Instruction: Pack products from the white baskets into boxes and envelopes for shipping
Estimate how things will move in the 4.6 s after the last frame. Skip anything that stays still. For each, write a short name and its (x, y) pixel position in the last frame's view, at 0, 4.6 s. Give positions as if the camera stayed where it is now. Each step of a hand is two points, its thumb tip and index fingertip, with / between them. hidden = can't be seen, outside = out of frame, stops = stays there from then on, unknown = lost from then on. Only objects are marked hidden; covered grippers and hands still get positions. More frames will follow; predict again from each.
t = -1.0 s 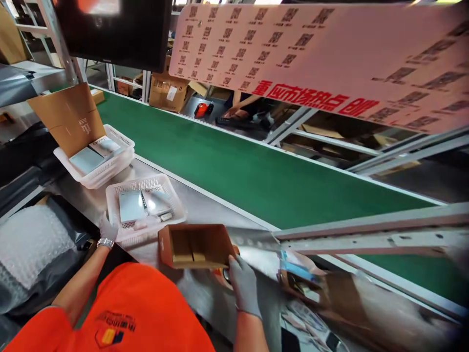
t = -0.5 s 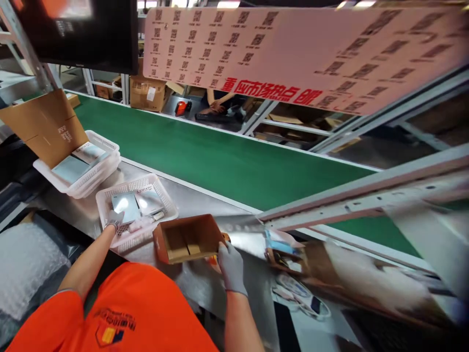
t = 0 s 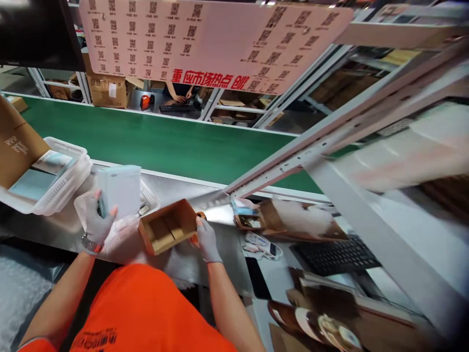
light blue wrapped notebooks: (120, 191) (163, 235)
right hand: (198, 218)/(191, 222) (199, 227)/(202, 238)

